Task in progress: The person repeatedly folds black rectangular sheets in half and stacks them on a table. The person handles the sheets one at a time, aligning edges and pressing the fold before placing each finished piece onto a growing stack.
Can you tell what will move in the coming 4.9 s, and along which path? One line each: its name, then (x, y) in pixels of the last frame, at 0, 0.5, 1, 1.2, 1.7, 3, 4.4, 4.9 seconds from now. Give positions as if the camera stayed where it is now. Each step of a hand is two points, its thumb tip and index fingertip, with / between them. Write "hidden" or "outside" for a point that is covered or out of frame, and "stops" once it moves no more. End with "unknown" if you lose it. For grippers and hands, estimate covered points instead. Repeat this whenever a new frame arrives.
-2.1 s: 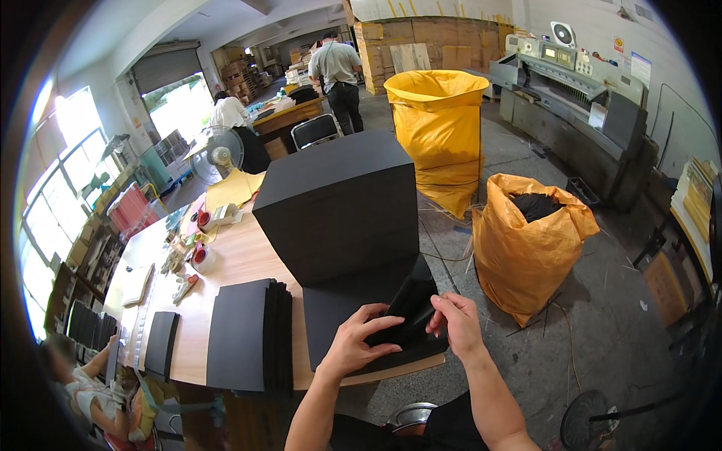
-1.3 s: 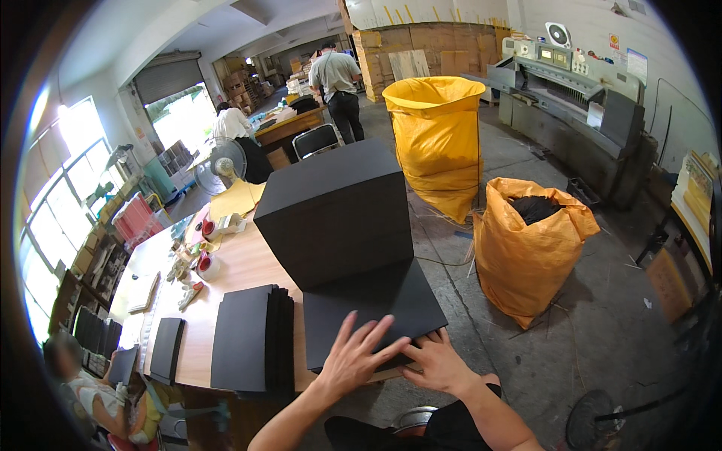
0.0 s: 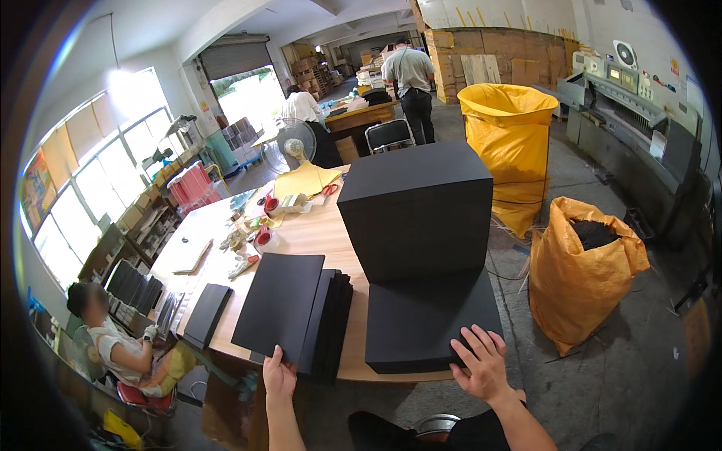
black paper sheets: (280, 307) (298, 312) stops
black paper sheets: (431, 316) (431, 316) (434, 314) (433, 311) (433, 307) (430, 310) (438, 312) (446, 340)
left hand: (276, 346)/(280, 340) (284, 359)/(292, 375) (445, 334)/(445, 331) (444, 331)/(445, 327) (450, 351)/(452, 324) (453, 352)/(460, 322) (373, 348)/(389, 326) (379, 372)/(385, 369)
right hand: (455, 367)/(454, 344) (503, 355)/(508, 351) (501, 331)/(510, 345) (488, 310)/(499, 328) (493, 304)/(500, 323) (494, 304)/(499, 323) (448, 371)/(454, 347) (461, 370)/(459, 354)

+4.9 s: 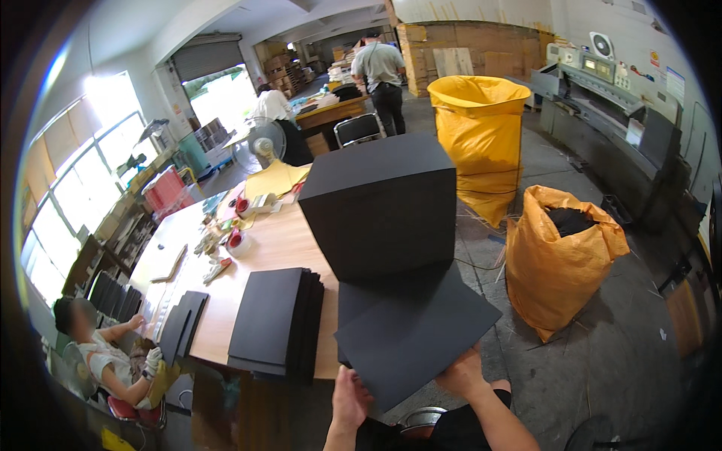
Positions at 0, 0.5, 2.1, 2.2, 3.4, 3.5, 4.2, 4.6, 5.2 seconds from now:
black paper sheets: (415, 336) (258, 316) (265, 315) stops
black paper sheets: hidden (399, 314) (398, 306) (398, 306) (396, 306) (397, 307) (398, 307) (404, 308) (417, 329)
left hand: (351, 371)/(356, 368) (247, 368)/(249, 359) (422, 348)/(424, 319) (422, 348)/(424, 318) (423, 346)/(427, 318) (423, 336)/(426, 311) (422, 347)/(428, 316) (388, 349)/(409, 327) (352, 374)/(357, 372)
right hand: (435, 366)/(431, 350) (431, 360)/(425, 339) (460, 299)/(466, 320) (460, 299)/(466, 320) (460, 300)/(465, 319) (457, 304)/(462, 323) (466, 316)/(475, 328) (424, 366)/(423, 342) (433, 366)/(430, 348)

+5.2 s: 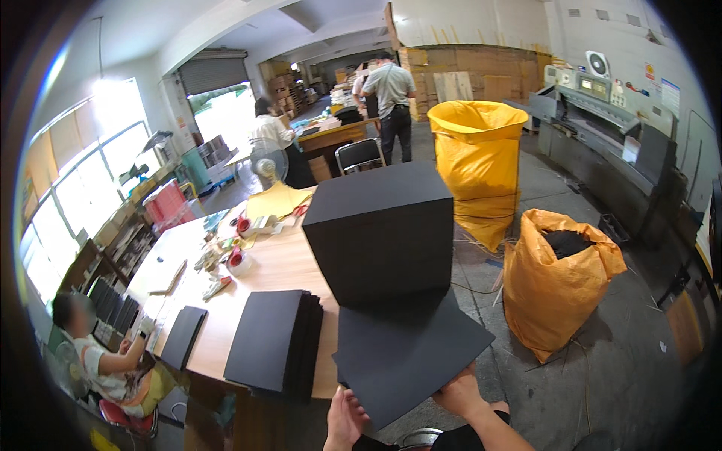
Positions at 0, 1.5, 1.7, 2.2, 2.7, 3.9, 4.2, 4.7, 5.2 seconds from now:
black paper sheets: (412, 352) (263, 337) stops
left hand: (348, 395)/(353, 394) (385, 352)/(386, 345) (410, 357)/(412, 349) (414, 370)/(413, 349) (410, 368)/(410, 347) (413, 370)/(416, 344) (411, 362)/(414, 339) (414, 369)/(417, 343) (377, 373)/(404, 354)
right hand: (428, 387)/(425, 370) (469, 355)/(479, 364) (465, 350)/(476, 362) (447, 323)/(456, 342) (454, 319)/(458, 341) (450, 322)/(453, 341) (450, 322)/(454, 343) (450, 324)/(455, 341) (414, 389)/(416, 366)

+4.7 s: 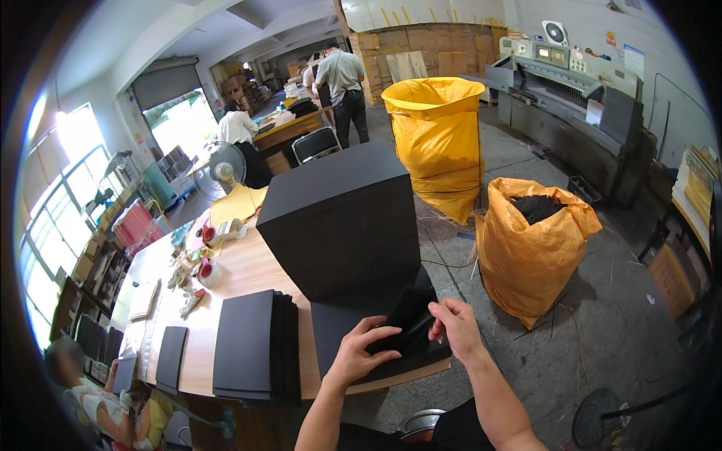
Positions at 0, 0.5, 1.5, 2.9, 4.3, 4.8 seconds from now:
black paper sheets: (371, 318) (379, 319) (269, 352) (242, 346) stops
left hand: (400, 355)/(399, 328) (363, 364)/(388, 341) (261, 411)/(258, 399) (390, 340)/(390, 333) (396, 352)/(394, 329) (399, 357)/(397, 330)
right hand: (431, 305)/(438, 322) (404, 375)/(403, 351) (411, 366)/(404, 346) (428, 312)/(442, 325) (430, 306)/(438, 325) (430, 303)/(437, 322)

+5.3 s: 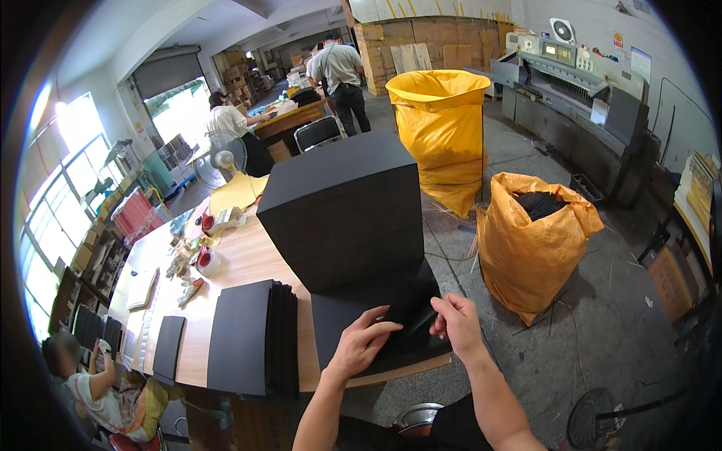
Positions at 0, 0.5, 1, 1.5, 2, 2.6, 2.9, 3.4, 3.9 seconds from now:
black paper sheets: (372, 315) (374, 313) (376, 315) (392, 333) (221, 329) (238, 333) stops
left hand: (398, 341)/(400, 320) (401, 350)/(399, 324) (325, 366)/(330, 350) (352, 372)/(362, 369) (224, 380)/(229, 372) (234, 372)/(249, 384) (379, 339)/(379, 332) (396, 339)/(394, 327) (400, 353)/(397, 326)
right hand: (432, 299)/(439, 317) (431, 332)/(442, 330) (404, 370)/(405, 349) (417, 362)/(414, 348) (411, 360)/(407, 340) (446, 344)/(449, 335) (453, 332)/(467, 339) (432, 303)/(444, 318) (437, 297)/(444, 315)

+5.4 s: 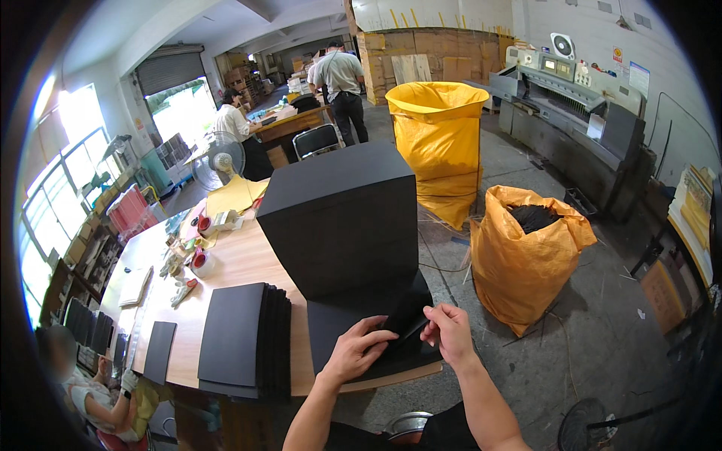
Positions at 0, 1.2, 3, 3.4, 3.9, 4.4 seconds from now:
black paper sheets: (365, 320) (365, 321) (229, 339) stops
left hand: (390, 348)/(396, 330) (391, 356)/(390, 327) (219, 380)/(228, 378) (353, 350)/(352, 344) (396, 356)/(393, 336) (393, 357)/(390, 326)
right hand: (426, 307)/(433, 325) (436, 332)/(444, 341) (408, 366)/(402, 348) (447, 340)/(457, 345) (428, 312)/(437, 329) (436, 306)/(439, 328)

